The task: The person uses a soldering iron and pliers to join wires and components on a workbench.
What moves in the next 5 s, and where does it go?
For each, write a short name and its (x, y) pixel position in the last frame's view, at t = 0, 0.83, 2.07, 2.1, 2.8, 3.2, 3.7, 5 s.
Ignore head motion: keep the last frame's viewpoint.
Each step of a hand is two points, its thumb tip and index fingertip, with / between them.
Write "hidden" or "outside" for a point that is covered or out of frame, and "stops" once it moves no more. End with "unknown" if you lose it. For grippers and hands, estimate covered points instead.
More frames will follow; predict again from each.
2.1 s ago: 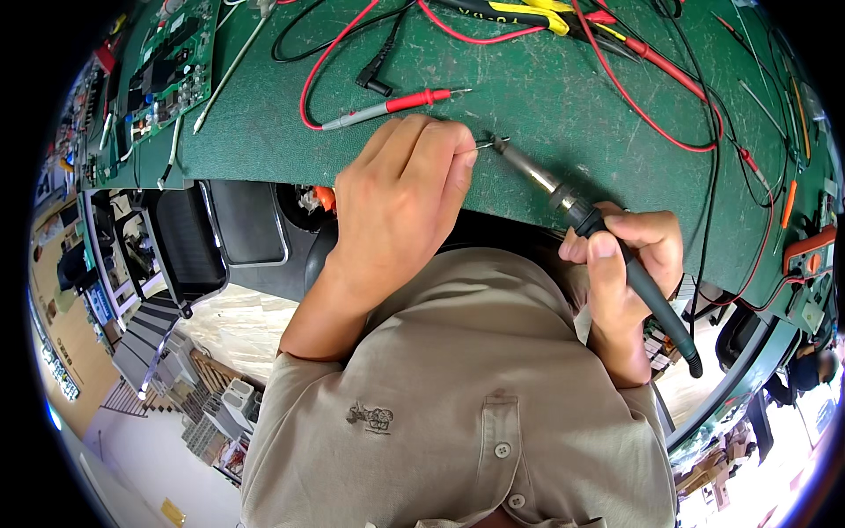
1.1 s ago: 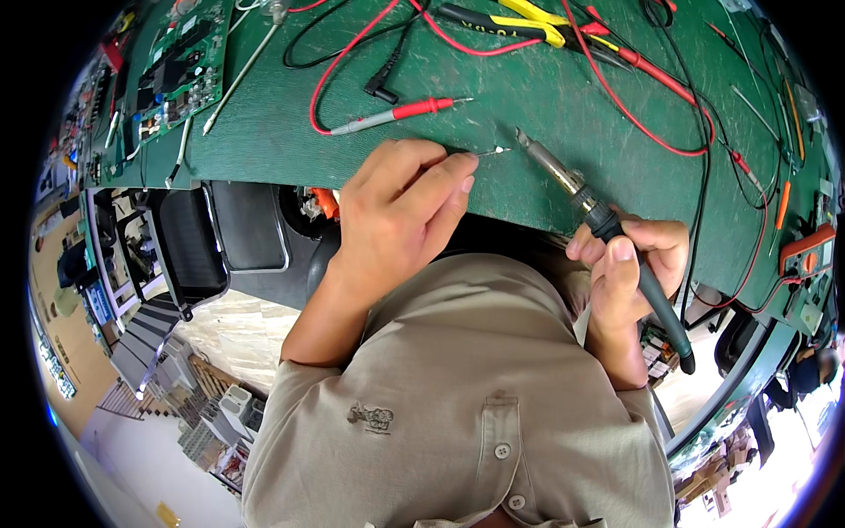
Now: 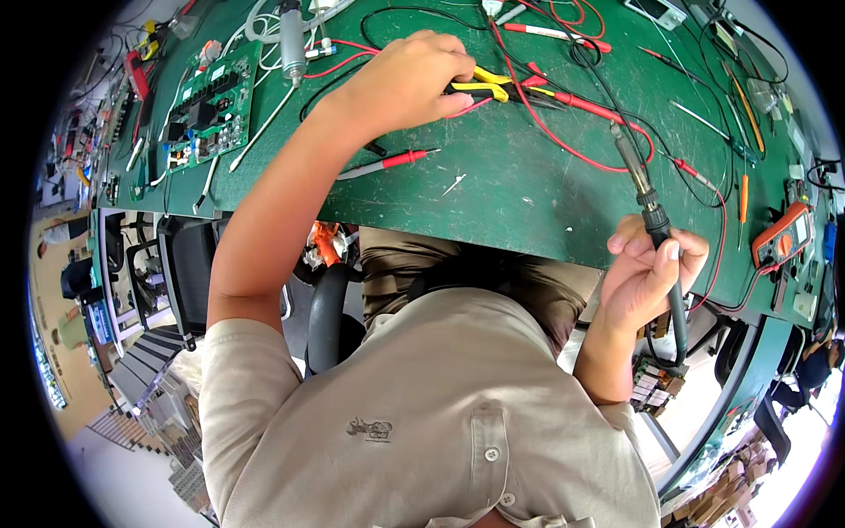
soldering iron with dark handle: (656, 222) (646, 208) (644, 184) (646, 183) (636, 175) (633, 174) (631, 176) (585, 219)
yellow and black needle-nose pliers: (502, 87) (289, 166) (302, 210) (314, 215) (390, 220) (396, 214) (418, 206) (420, 204)
short silver wire piece: (454, 185) (454, 185) (454, 185) (454, 185) (454, 185) (454, 185) (460, 184) (491, 175)
left hand: (461, 99)/(458, 78) (240, 197)/(302, 195) (303, 256)/(337, 198) (321, 258)/(343, 211) (383, 250)/(352, 243) (379, 254)/(348, 237) (385, 229)/(365, 204) (410, 228)/(401, 188)
right hand: (677, 248)/(677, 230) (670, 232)/(668, 213) (662, 207)/(666, 187) (663, 205)/(667, 185) (647, 193)/(654, 178) (643, 191)/(650, 178) (641, 192)/(647, 179) (601, 230)/(610, 219)

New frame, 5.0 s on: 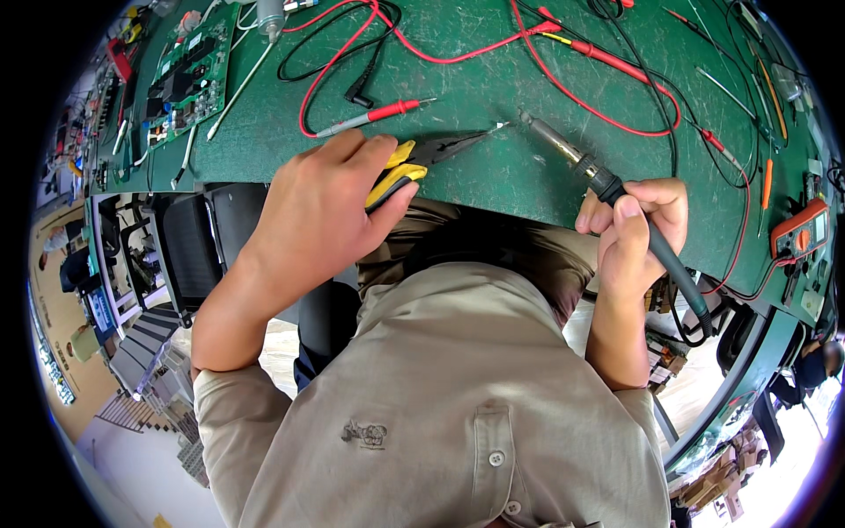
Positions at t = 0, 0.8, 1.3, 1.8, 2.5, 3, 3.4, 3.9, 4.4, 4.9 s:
soldering iron with dark handle: (606, 185) (608, 185) (597, 179) (607, 182) (591, 178) (602, 179) (637, 154) (638, 126) (645, 139) (699, 137)
yellow and black needle-nose pliers: (409, 161) (413, 158) (418, 159) (418, 159) (412, 159) (390, 158) (367, 133) (378, 121) (521, 139) (611, 133)
left hand: (399, 189)/(388, 144) (408, 183)/(395, 143) (408, 184)/(398, 143) (409, 184)/(398, 143) (409, 184)/(394, 142) (381, 176)/(368, 143) (337, 160)/(342, 144) (405, 166)/(412, 141) (553, 177)/(543, 150) (495, 169)/(499, 141)
right hand: (624, 199)/(635, 187) (626, 194)/(633, 188) (611, 186)/(620, 184) (624, 188)/(632, 189) (608, 184)/(615, 184) (618, 185)/(625, 180) (656, 174)/(656, 157) (652, 188)/(635, 139) (563, 196)/(606, 195) (646, 172)/(676, 181)

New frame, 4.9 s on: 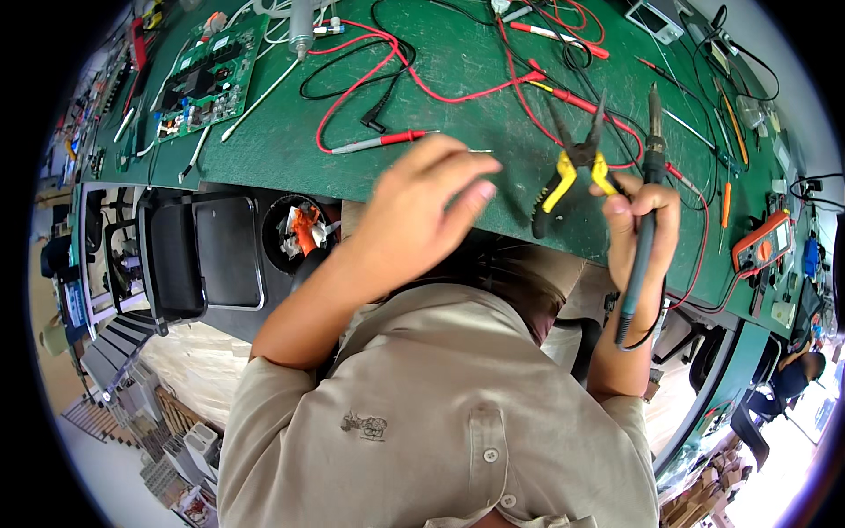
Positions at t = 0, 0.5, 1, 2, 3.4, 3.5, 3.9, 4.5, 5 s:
soldering iron with dark handle: (654, 162) (658, 165) (655, 149) (602, 130) (616, 106) (613, 102) (620, 96) (629, 148) (593, 179)
yellow and black needle-nose pliers: (581, 164) (593, 170) (594, 140) (525, 137) (551, 143) (553, 140) (549, 128) (389, 152) (378, 174)
short silver wire piece: (481, 150) hidden hidden (479, 80) (491, 105) (502, 94) (505, 85) (447, 109) (446, 176)
left hand: (487, 190)/(490, 168) (464, 153)/(468, 145) (464, 115)/(464, 105) (465, 75)/(481, 64) (566, 182)/(587, 137) (570, 182)/(591, 137) (571, 152)/(585, 136) (419, 158)/(408, 162) (401, 168)/(381, 157)
right hand: (610, 194)/(635, 200) (628, 195)/(648, 198) (624, 178)/(642, 171) (532, 168)/(570, 155) (517, 174)/(591, 129) (521, 175)/(594, 126) (520, 184)/(602, 120) (710, 190)/(656, 148) (618, 187)/(611, 177)

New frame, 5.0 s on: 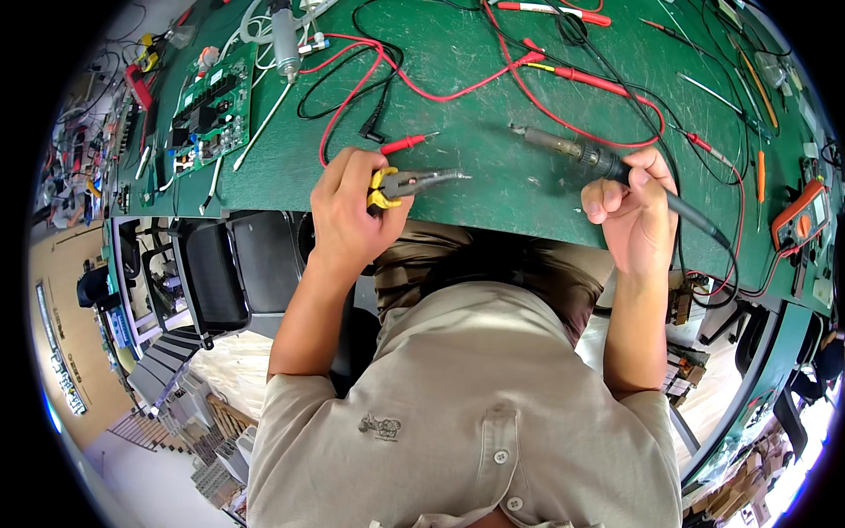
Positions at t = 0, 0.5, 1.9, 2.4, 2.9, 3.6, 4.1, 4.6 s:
soldering iron with dark handle: (610, 165) (617, 174) (578, 189) (591, 186) (598, 182) (568, 194) stops
yellow and black needle-nose pliers: (384, 186) (392, 191) (409, 193) (394, 194) (397, 190) (413, 193) stops
short silver wire piece: (459, 176) (473, 193) (468, 192) (462, 192) (467, 187) (476, 195) stops
left hand: (407, 176)/(383, 169) (404, 181)/(385, 167) (370, 182)/(375, 176) (343, 188)/(357, 172) (365, 197)/(369, 179) (384, 202)/(385, 184) stops
right hand: (638, 172)/(630, 161) (649, 171)/(636, 169) (604, 193)/(603, 177) (621, 191)/(614, 174) (625, 190)/(619, 171) (593, 199)/(593, 180) (590, 196)/(594, 180) unknown

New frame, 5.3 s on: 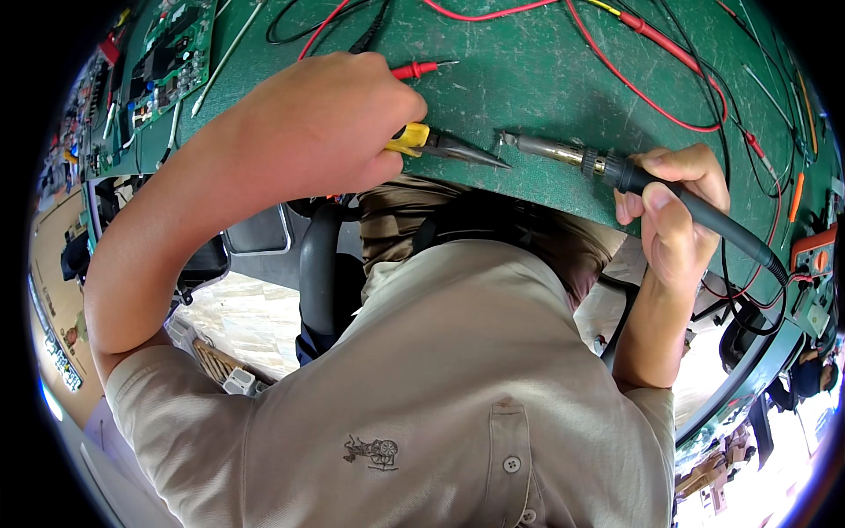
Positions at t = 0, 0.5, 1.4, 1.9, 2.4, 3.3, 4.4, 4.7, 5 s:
soldering iron with dark handle: (618, 172) (615, 172) (611, 193) (608, 191) (611, 182) (620, 176) (647, 165) (657, 157) (662, 159)
yellow and black needle-nose pliers: (416, 139) (413, 139) (416, 139) (414, 138) (414, 139) (411, 140) (399, 139) (353, 137) (344, 137)
short silver wire piece: (500, 148) (498, 147) (502, 147) (500, 147) (499, 147) (498, 143) (494, 134) (449, 121) (435, 122)
left hand: (374, 149)/(378, 128) (375, 152)/(375, 130) (376, 153)/(376, 129) (374, 149)/(376, 128) (375, 152)/(378, 129) (376, 152)/(381, 130) (370, 151)/(367, 129) (340, 151)/(337, 128) (329, 146)/(324, 124)
right hand: (648, 188)/(655, 168) (646, 194)/(653, 173) (629, 233)/(639, 207) (630, 232)/(642, 205) (636, 217)/(645, 188) (643, 200)/(653, 177) (680, 183)/(677, 160) (688, 180)/(683, 157) (697, 179)/(686, 156)

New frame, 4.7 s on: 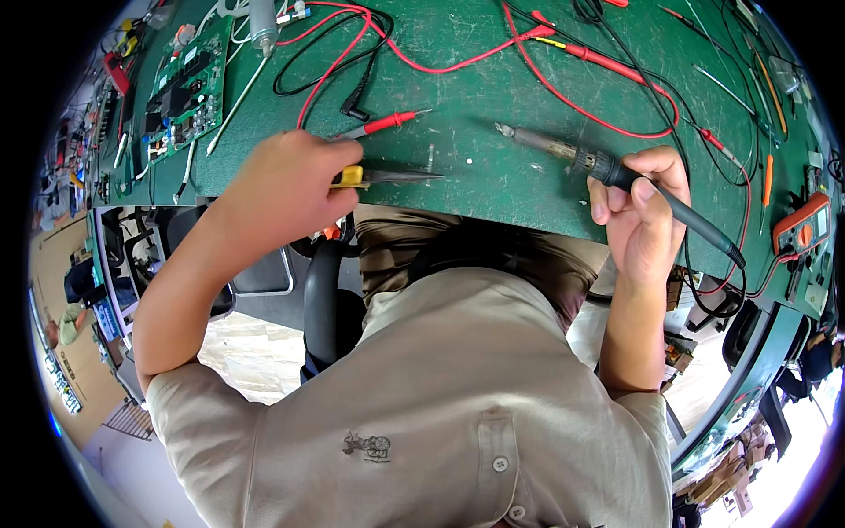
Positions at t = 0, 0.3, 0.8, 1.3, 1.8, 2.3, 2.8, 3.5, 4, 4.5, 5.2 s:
soldering iron with dark handle: (607, 168) (613, 169) (624, 174) (623, 174) (621, 174) (597, 177) (574, 182) (573, 186) (574, 186) (549, 171) (543, 181)
yellow and black needle-nose pliers: (351, 176) (344, 176) (345, 193) (345, 193) (350, 190) (393, 184) (404, 183) (406, 183) (425, 167) (436, 171) (440, 170)
short silver wire piece: (430, 160) (419, 161) (425, 178) (425, 178) (427, 174) (466, 176) (473, 176) (471, 175) (447, 157) stops
left hand: (341, 188)/(338, 168) (331, 184)/(327, 165) (330, 206)/(329, 172) (330, 206)/(329, 172) (331, 201)/(328, 171) (356, 180)/(354, 169) (353, 194)/(359, 168) (356, 191)/(359, 168) (331, 175)/(339, 166) (327, 169)/(334, 164) (333, 183)/(345, 168)
right hand: (638, 182)/(632, 163) (646, 180)/(635, 162) (665, 188)/(648, 169) (664, 187)/(646, 169) (663, 184)/(643, 168) (636, 176)/(624, 168) (606, 183)/(607, 171) (598, 201)/(606, 178) (595, 208)/(609, 180) (568, 182)/(578, 161) (560, 186)/(575, 166)

